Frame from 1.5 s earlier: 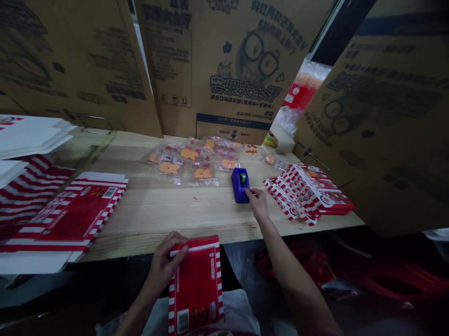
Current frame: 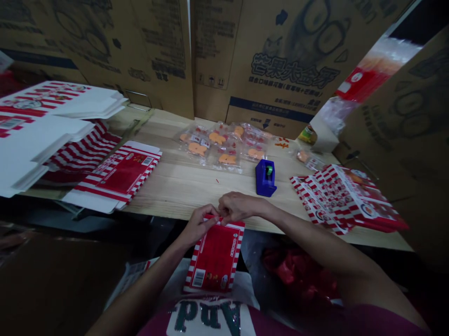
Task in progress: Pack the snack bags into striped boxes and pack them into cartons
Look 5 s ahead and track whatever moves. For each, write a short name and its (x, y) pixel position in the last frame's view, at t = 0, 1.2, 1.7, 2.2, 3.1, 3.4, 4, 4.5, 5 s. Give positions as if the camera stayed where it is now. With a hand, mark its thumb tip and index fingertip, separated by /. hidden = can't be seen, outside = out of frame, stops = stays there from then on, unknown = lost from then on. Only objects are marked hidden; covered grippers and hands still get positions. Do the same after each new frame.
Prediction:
red and white striped box: (216, 255) (233, 203) (275, 198) (371, 185) stops
red and white striped box: (119, 175) (119, 175) (120, 175) (168, 169) (213, 207) (208, 225) (207, 239) (207, 239) (206, 243)
left hand: (219, 217)/(216, 222) (195, 193)/(189, 171) (145, 180)/(122, 162) (177, 189)/(152, 148) (199, 212)/(200, 216) (196, 201)/(197, 186) (197, 202)/(198, 206) (201, 203)/(200, 204) (198, 210)/(200, 208)
right hand: (224, 224)/(228, 219) (251, 199)/(245, 196) unknown

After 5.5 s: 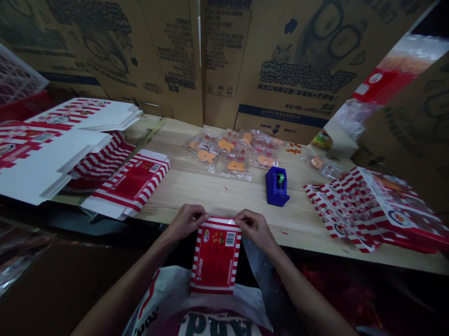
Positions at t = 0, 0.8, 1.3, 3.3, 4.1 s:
red and white striped box: (217, 255) (218, 254) (216, 246) (202, 210) (178, 222)
clear snack bag with orange candy: (237, 162) (237, 162) (237, 162) (228, 163) (234, 205)
left hand: (209, 218)/(208, 223) (212, 220)/(211, 215) (209, 208)/(209, 202) (195, 232)/(201, 195) (181, 241)/(177, 206)
right hand: (234, 220)/(235, 225) (286, 190)/(284, 193) (286, 198)/(284, 200) (212, 167)/(213, 165) (227, 174)/(220, 172)

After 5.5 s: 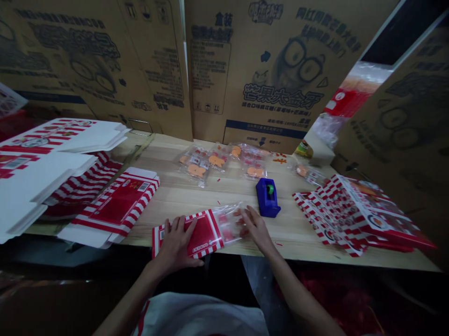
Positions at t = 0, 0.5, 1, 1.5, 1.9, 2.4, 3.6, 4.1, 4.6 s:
red and white striped box: (188, 237) (198, 227) (218, 274) (218, 285) stops
left hand: (198, 263)/(196, 220) (209, 246)/(192, 211) (207, 250)/(203, 224) (206, 242)/(201, 249) (206, 247)/(208, 246) (208, 246)/(207, 248) (214, 245)/(212, 247) stops
right hand: (241, 215)/(239, 207) (227, 232)/(237, 232) (238, 240)/(239, 227) (235, 243)/(239, 245) (233, 247)/(232, 246) (231, 246)/(234, 249) (270, 219)/(268, 213) (276, 202)/(271, 204) unknown

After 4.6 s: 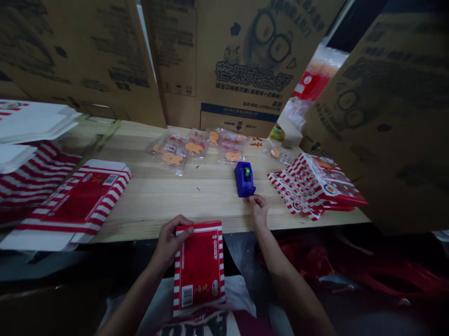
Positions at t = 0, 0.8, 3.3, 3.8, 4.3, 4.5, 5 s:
red and white striped box: (199, 265) (204, 268) hidden hidden hidden (331, 174) (331, 174)
red and white striped box: (76, 201) (76, 201) (74, 198) (66, 200) (96, 186) (157, 197) (184, 218)
left hand: (193, 228)/(190, 229) (202, 231)/(200, 232) (111, 201)/(83, 179) (96, 200)/(58, 179) (118, 204)/(89, 161) (163, 222)/(144, 176) (169, 206)/(167, 208)

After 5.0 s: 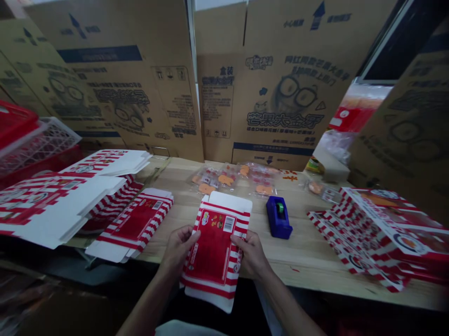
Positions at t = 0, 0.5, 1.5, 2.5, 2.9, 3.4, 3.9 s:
red and white striped box: (217, 248) (219, 274) (218, 304) (220, 305) (219, 307) (223, 299) (206, 273)
left hand: (203, 234)/(201, 236) (207, 242)/(210, 233) (209, 253)/(209, 244) (210, 253)/(207, 260) (210, 259)/(209, 264) (216, 255)/(216, 249) (209, 228)/(208, 226)
right hand: (232, 234)/(228, 230) (232, 254)/(228, 250) (238, 257)/(236, 252) (239, 257)/(240, 261) (243, 264)/(241, 257) (284, 219)/(284, 223) unknown

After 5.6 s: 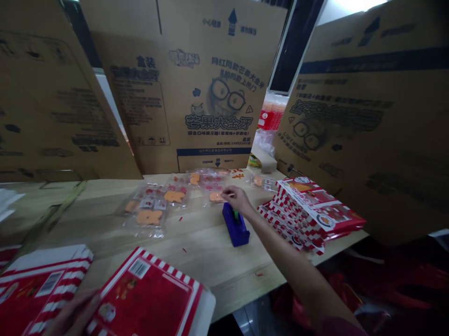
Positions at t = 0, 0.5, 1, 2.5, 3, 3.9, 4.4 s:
red and white striped box: hidden hidden (152, 285) outside (136, 335) (151, 324) (188, 332)
clear snack bag with orange candy: (265, 183) (267, 181) (243, 172) (217, 293) (211, 293) (199, 300) hidden
right hand: (222, 197)/(221, 196) (249, 184)/(251, 181) (249, 175)/(247, 175) (189, 267)/(180, 273) (182, 265)/(180, 262) (205, 289)/(198, 298) (209, 295)/(220, 287)

